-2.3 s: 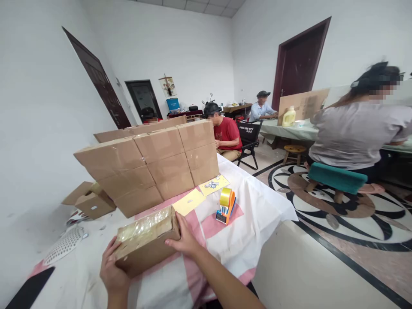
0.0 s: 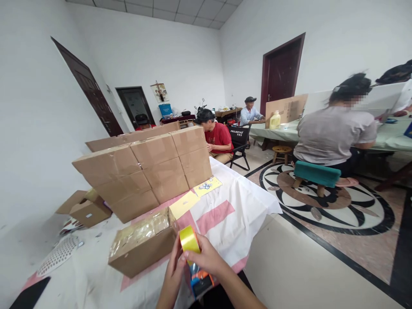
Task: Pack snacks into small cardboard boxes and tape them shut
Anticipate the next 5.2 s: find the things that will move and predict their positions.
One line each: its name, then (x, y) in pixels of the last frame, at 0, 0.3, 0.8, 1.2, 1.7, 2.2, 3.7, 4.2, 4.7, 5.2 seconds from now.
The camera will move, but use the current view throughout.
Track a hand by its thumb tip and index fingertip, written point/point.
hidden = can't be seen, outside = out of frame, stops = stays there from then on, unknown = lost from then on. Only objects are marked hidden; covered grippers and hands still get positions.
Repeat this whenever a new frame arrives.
tape dispenser with yellow roll: (194, 255) (194, 258) (199, 249) (202, 247) (203, 244) (204, 242) (213, 238) stops
left hand: (181, 253)/(180, 234) (185, 253)/(181, 234) (193, 253)/(193, 244) (201, 256)/(202, 266) (203, 257)/(201, 269) (208, 262)/(206, 267) (213, 271)/(214, 278) (212, 271)/(213, 283) (211, 273)/(212, 283) (214, 274)/(212, 281)
right hand: (182, 256)/(182, 244) (183, 256)/(182, 246) (201, 233)/(192, 237) (210, 232)/(202, 237) (210, 229)/(205, 241) (213, 227)/(207, 237) (223, 216)/(217, 228) (222, 217)/(214, 227) (222, 217)/(215, 229) (222, 216)/(216, 230)

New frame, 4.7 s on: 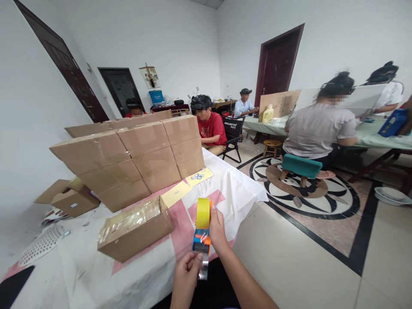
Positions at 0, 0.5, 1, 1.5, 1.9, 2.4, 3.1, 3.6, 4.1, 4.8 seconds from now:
strip of clear tape: (203, 268) (202, 267) (201, 267) (201, 267) (201, 268) (200, 268) (199, 267) (196, 268) (194, 269) (193, 274)
left hand: (201, 253)/(202, 262) (203, 254)/(201, 260) (202, 254)/(200, 262) (203, 254)/(200, 263) (203, 256)/(200, 263) (204, 256)/(199, 264) (203, 256)/(199, 262) (194, 254)/(193, 267) (192, 255)/(193, 267) (190, 256)/(192, 271)

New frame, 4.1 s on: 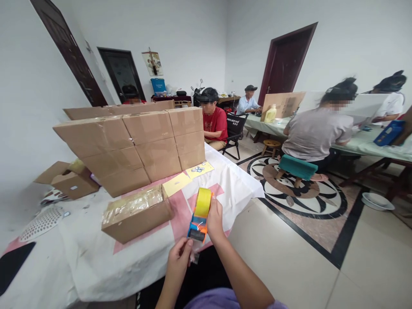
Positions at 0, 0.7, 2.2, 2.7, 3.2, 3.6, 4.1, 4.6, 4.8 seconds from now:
tape dispenser with yellow roll: (202, 215) (202, 215) hidden (226, 199) (209, 187) stops
strip of clear tape: (195, 252) (194, 257) (195, 253) (140, 268) (120, 255) (117, 261) (114, 258) (113, 201) (114, 205)
left hand: (193, 240)/(193, 251) (191, 240)/(192, 254) (195, 241)/(198, 245) (147, 254)/(148, 258) (126, 250)/(126, 245) (122, 250)/(110, 241) (116, 264)/(104, 254) (92, 264)/(83, 259) (101, 243)/(92, 234)

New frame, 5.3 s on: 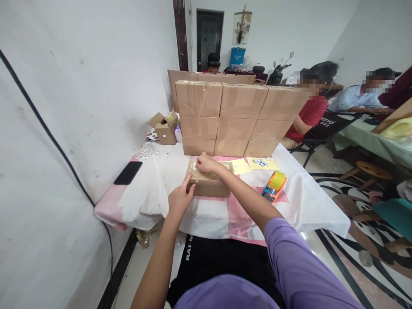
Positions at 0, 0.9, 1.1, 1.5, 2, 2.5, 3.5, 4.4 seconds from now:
right hand: (197, 166)/(198, 168) (270, 159)/(269, 162) (279, 160)/(277, 162) (265, 164)/(261, 162) (266, 161)/(263, 162) (267, 163)/(262, 159) (265, 168)/(262, 167) (270, 165)/(265, 164)

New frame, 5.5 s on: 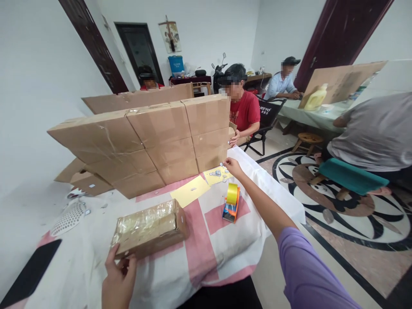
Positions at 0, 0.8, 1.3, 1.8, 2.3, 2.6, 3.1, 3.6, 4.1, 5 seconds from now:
taped small cardboard box: (150, 229) (150, 227) (149, 226) (149, 227) (149, 227) (150, 227) (150, 227) (152, 227) (152, 229) (268, 160)
small blue and white sticker: (221, 164) (188, 206) (183, 218) (182, 218) (181, 220) (181, 219) (179, 218) (183, 215) hidden hidden
left hand: (135, 253)/(116, 245) (135, 255)/(116, 246) (134, 256)/(114, 247) (134, 255)/(114, 247) (136, 255)/(115, 245) (139, 254)/(116, 245) (140, 254)/(118, 243) (139, 255)/(118, 243) (138, 255)/(120, 243) (150, 264)/(147, 252)
right hand: (223, 163)/(225, 165) (190, 206)/(188, 207) (187, 217)/(182, 218) (185, 218)/(181, 216) (183, 221)/(179, 221) (184, 220)/(179, 218) (187, 234)/(177, 220) (187, 234)/(179, 215) (178, 246)/(179, 215) (269, 174)/(308, 163)

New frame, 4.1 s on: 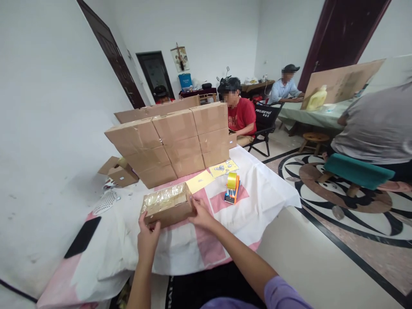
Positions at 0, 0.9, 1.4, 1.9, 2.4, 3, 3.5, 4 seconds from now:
taped small cardboard box: (168, 205) (257, 149) (238, 146) stops
open small cardboard box: (120, 173) (120, 173) (120, 173) (120, 173) (118, 168) (90, 179) (162, 217) (174, 205)
left hand: (158, 222)/(145, 213) (166, 234)/(163, 226) unknown
right hand: (188, 220)/(188, 197) (257, 159)/(288, 149) (238, 162)/(248, 153) (199, 216)/(197, 217) (181, 245)/(181, 246) (179, 238)/(178, 241) (175, 220)/(176, 196) (185, 221)/(193, 191)

